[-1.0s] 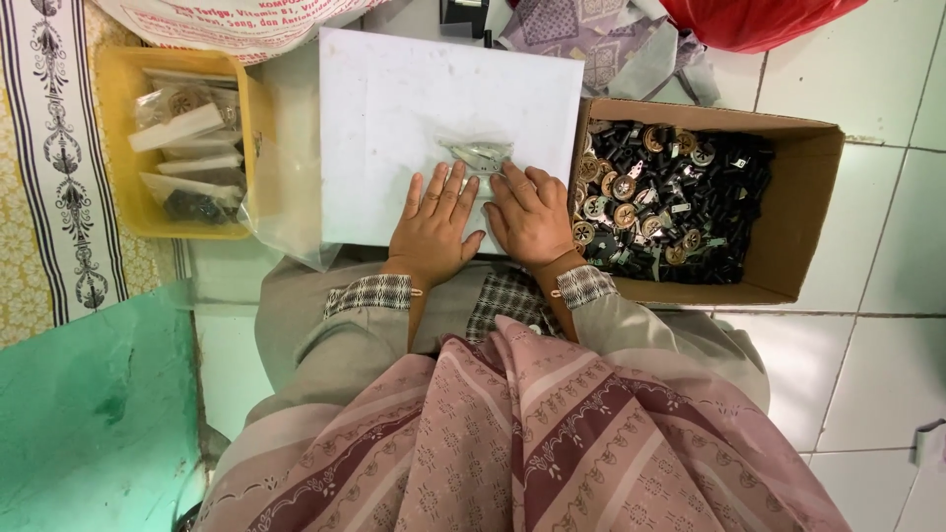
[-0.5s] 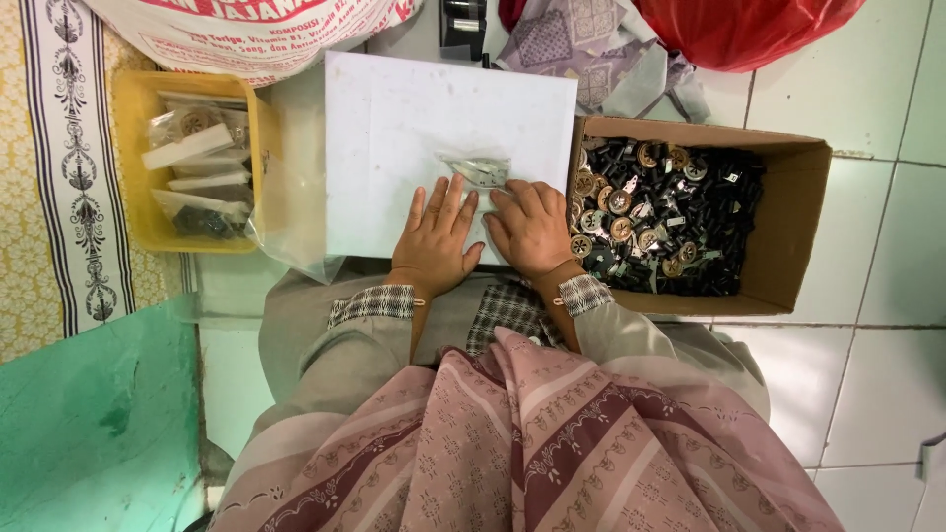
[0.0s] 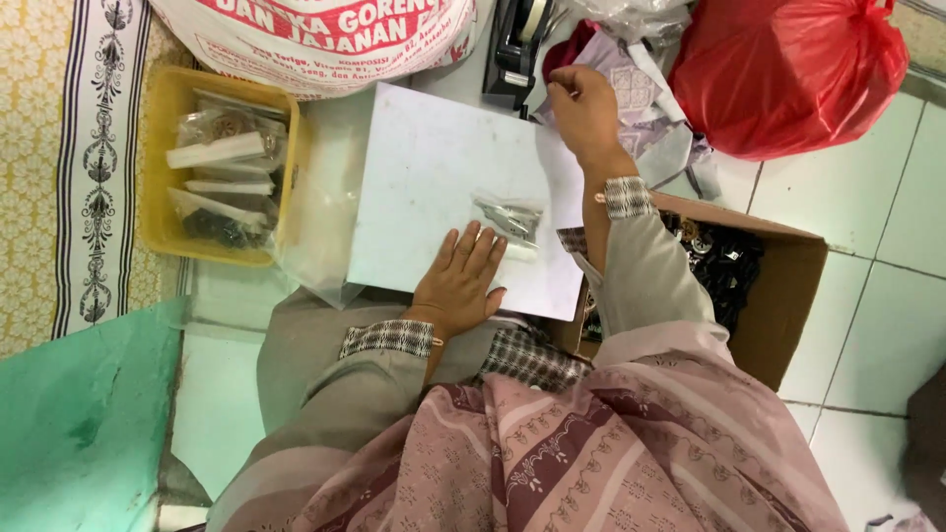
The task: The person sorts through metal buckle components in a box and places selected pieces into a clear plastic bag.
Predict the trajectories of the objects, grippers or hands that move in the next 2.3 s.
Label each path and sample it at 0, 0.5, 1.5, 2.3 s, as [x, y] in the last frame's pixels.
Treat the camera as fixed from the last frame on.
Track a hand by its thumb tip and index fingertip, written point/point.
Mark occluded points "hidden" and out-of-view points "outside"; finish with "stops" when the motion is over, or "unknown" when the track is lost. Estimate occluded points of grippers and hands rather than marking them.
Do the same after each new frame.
strip of clear adhesive tape: hidden [530, 69] [534, 86] [552, 51]
left hand: [502, 288]/[500, 235] [506, 283]/[505, 231] [516, 269]/[516, 221] [523, 262]/[527, 211]
right hand: [553, 90]/[553, 80] [536, 72]/[536, 75] [532, 88]/[538, 89] [556, 65]/[558, 70]

